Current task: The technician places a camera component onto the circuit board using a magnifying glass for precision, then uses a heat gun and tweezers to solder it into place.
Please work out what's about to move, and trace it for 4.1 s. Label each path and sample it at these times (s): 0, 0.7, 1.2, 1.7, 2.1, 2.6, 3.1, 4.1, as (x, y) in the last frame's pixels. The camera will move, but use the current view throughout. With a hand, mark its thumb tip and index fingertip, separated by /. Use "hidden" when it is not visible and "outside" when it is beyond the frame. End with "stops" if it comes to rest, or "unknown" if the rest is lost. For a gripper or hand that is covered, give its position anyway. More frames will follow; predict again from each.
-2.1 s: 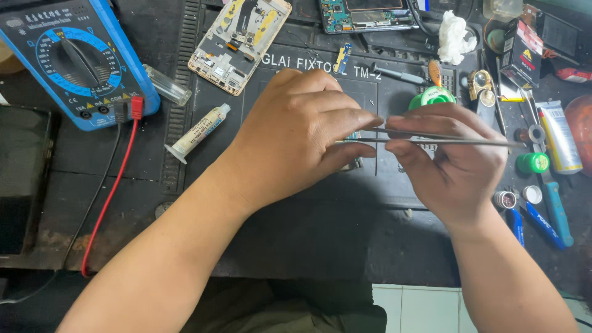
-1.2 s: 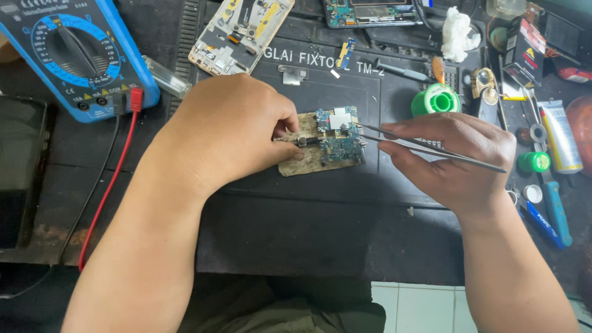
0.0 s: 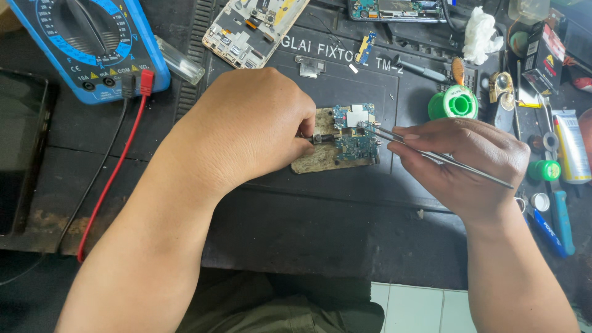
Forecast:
metal tweezers: (438, 157) (478, 164) (453, 151) (439, 149) (429, 148) (497, 141) (483, 143) (486, 152)
black hot air gun: hidden hidden hidden hidden hidden hidden outside (432, 57)
left hand: (301, 148)/(299, 148) (536, 66)/(471, 71) unknown
right hand: (393, 147)/(409, 147) (422, 152)/(432, 150) (444, 140)/(436, 136) (443, 136)/(447, 138) (425, 131)/(430, 144) (450, 133)/(460, 131) (430, 127)/(456, 126) (430, 144)/(459, 140)

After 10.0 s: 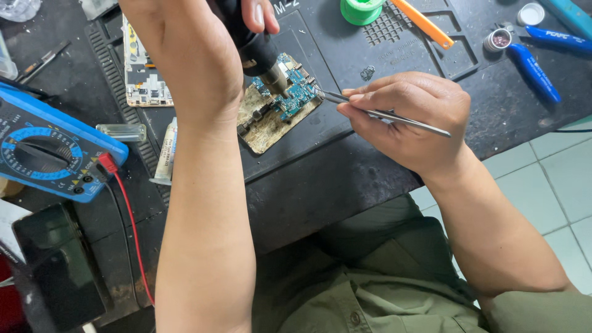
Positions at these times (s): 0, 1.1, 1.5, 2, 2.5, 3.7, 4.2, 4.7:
metal tweezers: (385, 115) (383, 114) (383, 115) (384, 116) (382, 117) (382, 117) (382, 118) (365, 117)
black hot air gun: (246, 37) outside outside outside outside outside outside (232, 7)
left hand: outside/(239, 25) outside outside outside outside outside outside outside
right hand: (341, 116)/(360, 111) (340, 118)/(358, 111) (341, 117)/(359, 112) (341, 121)/(359, 114) (341, 119)/(358, 114) (341, 121)/(358, 114) (338, 120)/(358, 115) (320, 112)/(338, 107)

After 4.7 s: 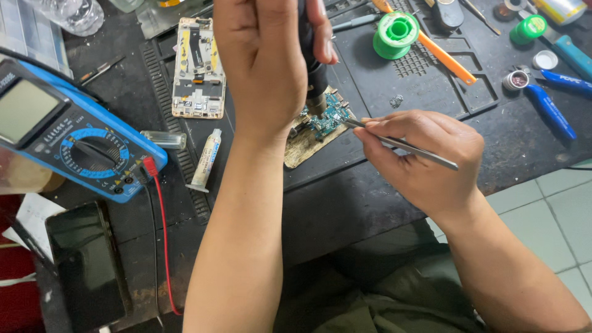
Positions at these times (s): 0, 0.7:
metal tweezers: (401, 144) (381, 143)
black hot air gun: (309, 44) (304, 69)
left hand: outside/(301, 7) (292, 16)/(310, 70)
right hand: (357, 137)/(374, 134) (342, 134)/(359, 134)

